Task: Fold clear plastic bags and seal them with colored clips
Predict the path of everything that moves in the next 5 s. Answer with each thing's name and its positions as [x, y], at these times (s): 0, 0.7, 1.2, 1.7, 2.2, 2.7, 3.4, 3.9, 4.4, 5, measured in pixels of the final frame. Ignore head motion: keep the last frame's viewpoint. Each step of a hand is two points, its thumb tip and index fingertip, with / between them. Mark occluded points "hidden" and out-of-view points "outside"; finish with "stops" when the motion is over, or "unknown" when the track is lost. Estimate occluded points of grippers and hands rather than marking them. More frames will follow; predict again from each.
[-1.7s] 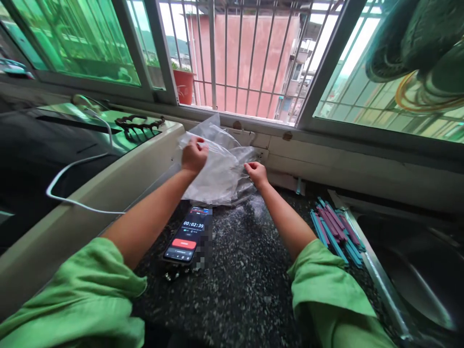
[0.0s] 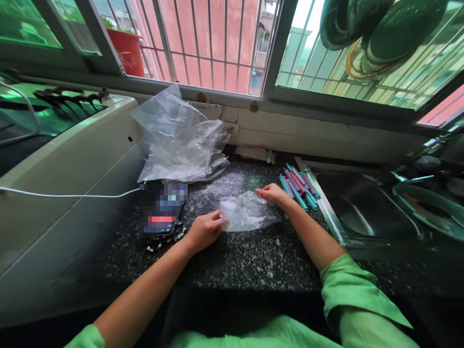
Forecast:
clear plastic bag: [248, 211] [247, 214] [261, 238] [262, 244] [259, 236] [253, 230] [249, 209] [253, 212] [255, 220] [252, 221]
left hand: [218, 224]/[225, 226] [226, 231]/[226, 235] [225, 224]/[225, 229] [227, 225]/[227, 227] [224, 221]/[228, 221] [214, 213]/[222, 203] [253, 233]/[256, 220] [256, 229]/[260, 221] [234, 222]/[238, 215] [227, 236]/[230, 239]
right hand: [253, 188]/[262, 198] [265, 200]/[268, 203] [308, 261]/[309, 266] [267, 209]/[268, 199] [275, 185]/[272, 185] [259, 183]/[256, 180] [256, 167]/[254, 169] [266, 185]/[265, 189] [277, 224]/[275, 228] [281, 224]/[283, 226]

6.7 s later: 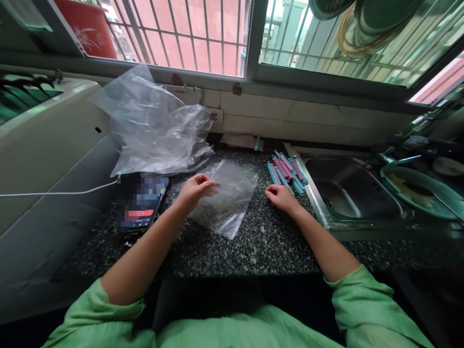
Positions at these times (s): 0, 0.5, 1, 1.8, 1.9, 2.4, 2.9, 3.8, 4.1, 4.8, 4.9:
clear plastic bag: [228, 198] [218, 196] [224, 191] [237, 203] [238, 209] [241, 210] [242, 212] [245, 208] stops
left hand: [218, 182]/[210, 184] [205, 180]/[198, 182] [204, 182]/[198, 171] [214, 223]/[218, 225] [217, 230]/[220, 231] [235, 240]/[236, 238] [223, 222]/[227, 223] [236, 202]/[235, 203] [237, 200]/[237, 190] [247, 222]/[246, 211] [247, 222]/[248, 209]
right hand: [265, 191]/[263, 194] [240, 185]/[245, 198] [246, 184]/[249, 187] [264, 208]/[263, 211] [267, 213]/[266, 215] [248, 226]/[245, 225] [257, 214]/[252, 214] [259, 213]/[261, 220] stops

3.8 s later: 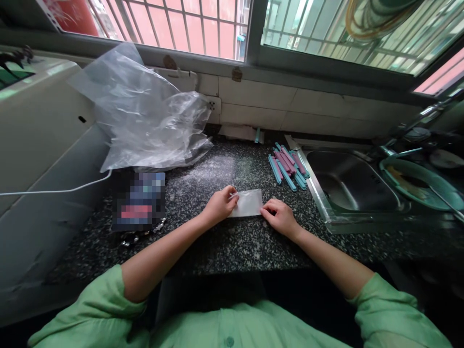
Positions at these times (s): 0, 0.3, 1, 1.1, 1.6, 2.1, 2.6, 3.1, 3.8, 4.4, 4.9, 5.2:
clear plastic bag: [246, 203] [246, 201] [248, 202] [248, 202] [244, 193] [232, 199] [226, 208] [240, 190] [228, 198] [225, 196] stops
pink sealing clip: hidden hidden hidden hidden hidden hidden hidden hidden hidden [298, 162] [298, 160] [279, 160]
left hand: [238, 197]/[237, 198] [239, 195]/[238, 185] [249, 217]/[248, 207] [249, 218]/[250, 204] [236, 195]/[238, 198] [230, 191]/[232, 194] [226, 185]/[225, 192] [238, 203]/[229, 212] [228, 186]/[227, 190] [226, 184]/[223, 188] stops
right hand: [261, 209]/[263, 215] [260, 209]/[264, 214] [260, 212]/[262, 214] [259, 211]/[262, 214] [254, 191]/[253, 189] [247, 189]/[248, 193] [241, 193]/[245, 198] [254, 180]/[256, 186] [237, 198]/[240, 200] [300, 170]/[304, 169] [302, 166]/[304, 167] [284, 167]/[285, 168]

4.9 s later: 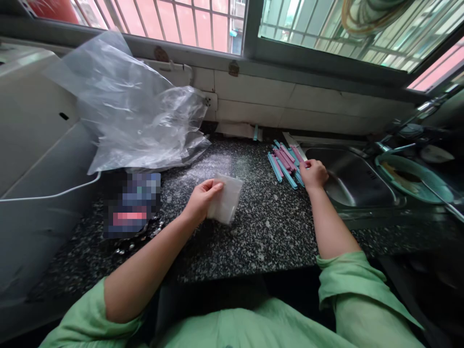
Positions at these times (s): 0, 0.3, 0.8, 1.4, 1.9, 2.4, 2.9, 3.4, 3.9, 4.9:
pink sealing clip: [298, 157] [279, 157] [239, 179] [230, 186] stops
left hand: [227, 185]/[224, 187] [224, 186]/[222, 186] [224, 185]/[220, 187] [226, 188]/[223, 189] [225, 184]/[223, 188] [228, 190]/[226, 189] [227, 190]/[225, 190] [224, 191]/[225, 189] [218, 178]/[221, 188] [219, 178]/[222, 189]
right hand: [302, 163]/[303, 164] [284, 165]/[285, 166] [249, 186]/[251, 187] [242, 193]/[242, 199] [241, 194]/[242, 196] [246, 193]/[245, 193] stops

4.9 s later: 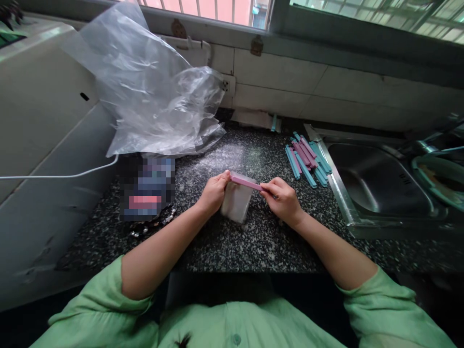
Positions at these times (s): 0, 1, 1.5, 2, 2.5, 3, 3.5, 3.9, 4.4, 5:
pink sealing clip: [246, 183] [246, 182] [246, 178] [256, 177] [264, 177] [267, 178] [271, 181] stops
left hand: [234, 170]/[236, 181] [232, 169]/[234, 180] [232, 167]/[234, 181] [229, 166]/[233, 179] [226, 164]/[230, 175] [226, 164]/[229, 175] [226, 165]/[228, 175] [225, 163]/[228, 174] [223, 166]/[227, 177] [226, 166]/[228, 180]
right hand: [262, 190]/[257, 187] [263, 189]/[258, 185] [262, 186]/[259, 181] [263, 182]/[262, 177] [265, 181]/[267, 176] [266, 181]/[268, 178] [268, 182]/[271, 178] [270, 183]/[273, 179] [271, 185]/[274, 180] [264, 187]/[265, 182]

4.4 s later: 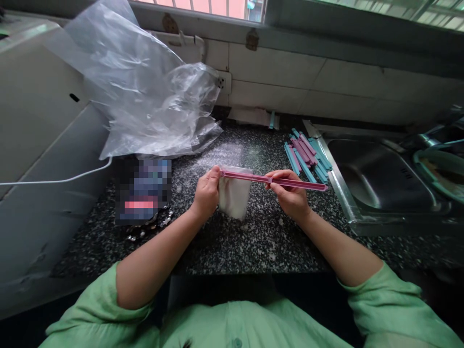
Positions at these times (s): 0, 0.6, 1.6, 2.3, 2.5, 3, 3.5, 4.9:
clear plastic bag: [234, 193] [233, 194] [246, 194] [244, 192] stops
left hand: [220, 166]/[225, 177] [223, 166]/[226, 180] [246, 188]/[245, 182] [243, 180]/[233, 165] [243, 181]/[236, 175] [241, 180]/[239, 179] [240, 177]/[238, 179] [238, 177]/[234, 184]
right hand: [270, 185]/[273, 179] [263, 186]/[264, 181] [266, 183]/[267, 180] [265, 184]/[267, 180] [262, 185]/[264, 182] [261, 186]/[261, 183] [260, 186]/[260, 184] [266, 187]/[266, 182]

